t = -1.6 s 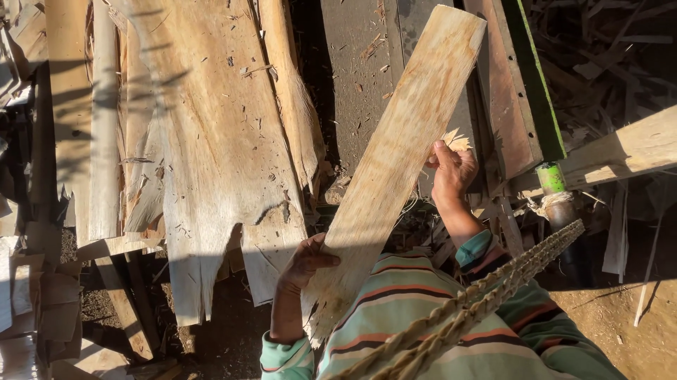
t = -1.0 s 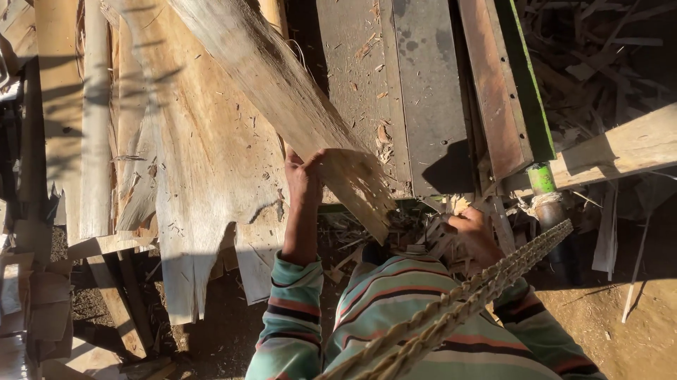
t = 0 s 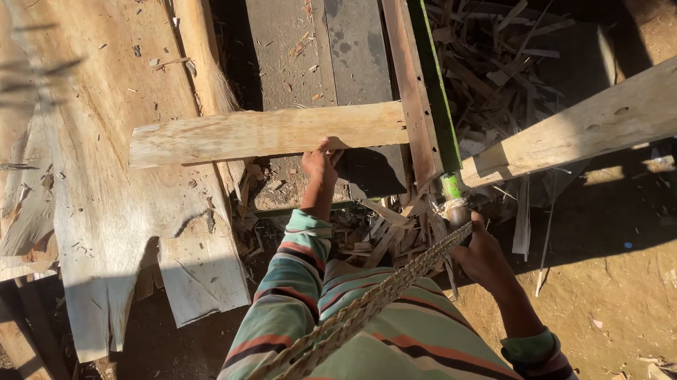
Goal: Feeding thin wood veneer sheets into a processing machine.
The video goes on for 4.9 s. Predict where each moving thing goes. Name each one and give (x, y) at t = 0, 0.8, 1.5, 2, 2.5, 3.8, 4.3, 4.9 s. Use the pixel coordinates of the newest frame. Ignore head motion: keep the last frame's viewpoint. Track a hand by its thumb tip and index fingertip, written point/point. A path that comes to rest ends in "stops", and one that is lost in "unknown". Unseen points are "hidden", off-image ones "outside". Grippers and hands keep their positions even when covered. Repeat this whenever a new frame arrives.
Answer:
narrow rectangular veneer strip: (275, 133) (250, 137) (171, 233) outside outside hidden hidden hidden
wide veneer sheet with a notched end: (122, 95) (122, 95) (122, 95) (122, 95) (122, 95) (94, 108) (133, 114) (134, 112)
green lever cutting blade with black handle: (426, 95) (419, 97) outside stops
left hand: (324, 138)/(322, 140) (312, 133)/(310, 135) (250, 228)/(237, 217) outside (294, 316)/(279, 288) (117, 310)/(125, 300) (104, 315)/(108, 307) (120, 322)/(133, 307)
right hand: (446, 241)/(462, 214) (437, 243)/(449, 221) (410, 232)/(397, 228) (314, 249)/(312, 243) (268, 205)/(266, 198) (188, 306)/(193, 278) (244, 243)/(244, 246) (215, 264)/(208, 264)

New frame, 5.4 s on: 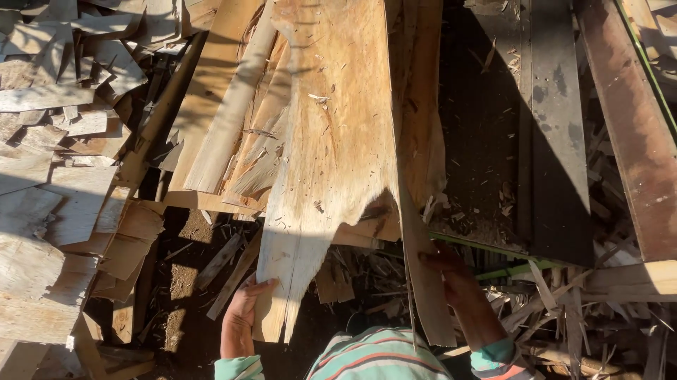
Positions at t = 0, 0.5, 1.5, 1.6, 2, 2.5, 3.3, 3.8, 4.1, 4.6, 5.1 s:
wide veneer sheet with a notched end: (344, 111) (373, 142) (469, 170) (472, 182) (469, 188) (485, 207) (514, 179) (519, 148) (510, 151) (497, 143) (494, 148)
green lever cutting blade with black handle: (635, 132) (635, 132) (635, 132) (635, 132) (635, 132) (635, 132) (657, 165) outside outside (637, 162) (622, 169)
left hand: (273, 280)/(274, 269) (273, 295)/(269, 291) (345, 303)/(338, 292) (361, 303)/(353, 288) (381, 281)/(373, 271) (408, 280)/(402, 268) (429, 257)/(423, 249) (438, 230)/(435, 226) (437, 210)/(437, 208) (422, 197)/(421, 197) (412, 203)/(410, 191)
right hand: (426, 255)/(420, 245) (505, 261)/(510, 244) (598, 360)/(587, 354) (587, 355)/(586, 351) (601, 361)/(599, 358) outside outside/(657, 339) outside outside (629, 337)/(646, 321) (608, 345)/(621, 328)

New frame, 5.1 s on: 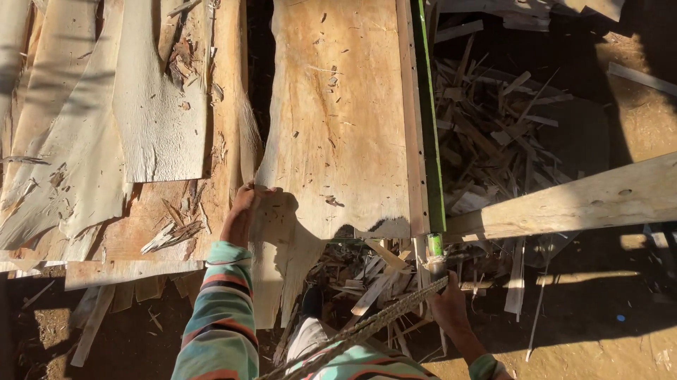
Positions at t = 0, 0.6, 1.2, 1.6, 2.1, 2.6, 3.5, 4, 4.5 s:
wide veneer sheet with a notched end: (341, 106) (326, 119) (352, 122) (332, 116) (326, 123) (291, 95) (283, 123) (288, 134) (309, 135)
green lever cutting blade with black handle: (421, 121) (429, 130) (446, 126) (434, 112) stops
left hand: (263, 190)/(262, 175) (237, 205)/(247, 199) (267, 229)/(272, 219) (236, 243)/(242, 233) (255, 246)/(254, 235) (327, 211)/(336, 209) (219, 254)/(243, 247) (233, 242)/(242, 223) (244, 254)/(243, 245)
right hand: (434, 292)/(446, 272) (445, 283)/(448, 266) (474, 280)/(455, 272) (399, 242)/(393, 237) (377, 220)/(401, 237) (276, 222)/(302, 217) (408, 259)/(414, 264) (425, 293)/(425, 291) (432, 324)/(431, 321)

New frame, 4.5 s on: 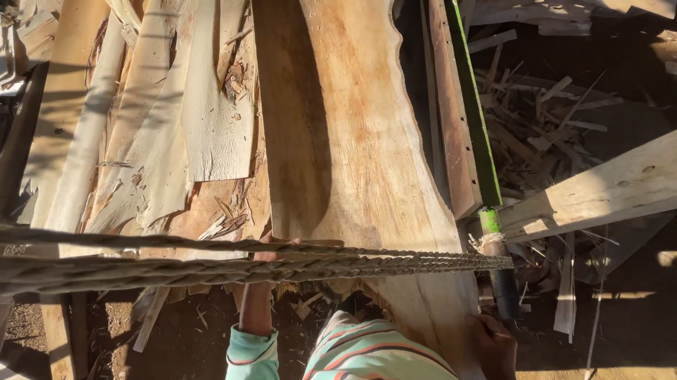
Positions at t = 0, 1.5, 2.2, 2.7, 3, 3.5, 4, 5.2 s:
wide veneer sheet with a notched end: (349, 132) (374, 104) (366, 99) (363, 86) (366, 79) (370, 86) (370, 86) (373, 109)
green lever cutting blade with black handle: (463, 111) (461, 106) (445, 105) (443, 101) (442, 100) (444, 108) (465, 101) (460, 116)
left hand: (290, 242)/(289, 235) (325, 171)/(328, 161) (329, 162)/(329, 158) (333, 150)/(331, 145) (337, 149)/(332, 140) (370, 162)/(363, 149) (580, 237)/(533, 235) (341, 178)/(346, 187)
right hand: (471, 317)/(471, 315) (492, 265)/(493, 247) (468, 254)/(475, 242) (474, 257)/(481, 244) (463, 260)/(475, 247) (464, 266)/(485, 249) (491, 249)/(495, 231) (477, 244)/(481, 237)

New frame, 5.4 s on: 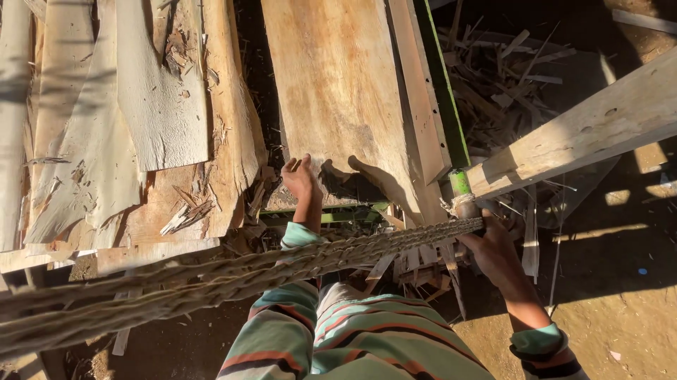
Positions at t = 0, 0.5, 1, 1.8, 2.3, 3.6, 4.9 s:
wide veneer sheet with a notched end: (338, 74) (349, 71) (336, 63) (323, 30) (323, 30) (336, 48) (343, 52)
green lever cutting blade with black handle: (431, 90) (441, 86) (441, 86) (422, 64) (411, 75) (423, 84) (417, 80)
left hand: (307, 159)/(295, 161) (314, 158)/(292, 155) (295, 126)/(290, 124) (281, 117)/(283, 109) (327, 113)/(313, 99) (373, 142)/(361, 124) (446, 176)/(447, 163)
right hand: (457, 232)/(459, 223) (465, 250)/(459, 241) (479, 242)/(466, 236) (451, 247)/(479, 210) (447, 247)/(465, 220) (452, 246)/(468, 224) (450, 243)/(463, 227)

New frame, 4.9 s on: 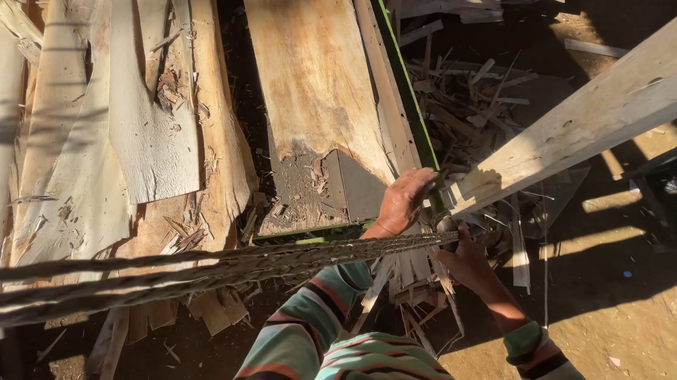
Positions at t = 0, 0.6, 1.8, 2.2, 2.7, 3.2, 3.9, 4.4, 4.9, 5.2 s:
wide veneer sheet with a notched end: (315, 69) (315, 69) (294, 54) (316, 77) (307, 151) (313, 161) (312, 165) (309, 160) (311, 151) (315, 135)
green lever cutting blade with black handle: (397, 100) (407, 127) (365, 73) (458, 144) stops
long thin wavy veneer offcut: hidden hidden hidden hidden (383, 197) (394, 204) (366, 280) (481, 324) (462, 246) hidden
left hand: (429, 188)/(430, 175) (474, 243)/(447, 237) (292, 121)/(277, 123) (286, 128)/(284, 126) (276, 239)/(257, 232) (373, 174)/(353, 157) (378, 174)/(352, 154) (366, 181)/(341, 158) (276, 246)/(248, 240) (273, 223)/(266, 225)
right hand: (438, 252)/(451, 237) (429, 259)/(438, 242) (443, 278)/(448, 252) (430, 239)/(427, 239) (402, 233)/(417, 228) (401, 235)/(410, 236) (395, 282)/(392, 278) (481, 338)/(481, 333) (452, 292)/(466, 297) (413, 301)/(411, 279)

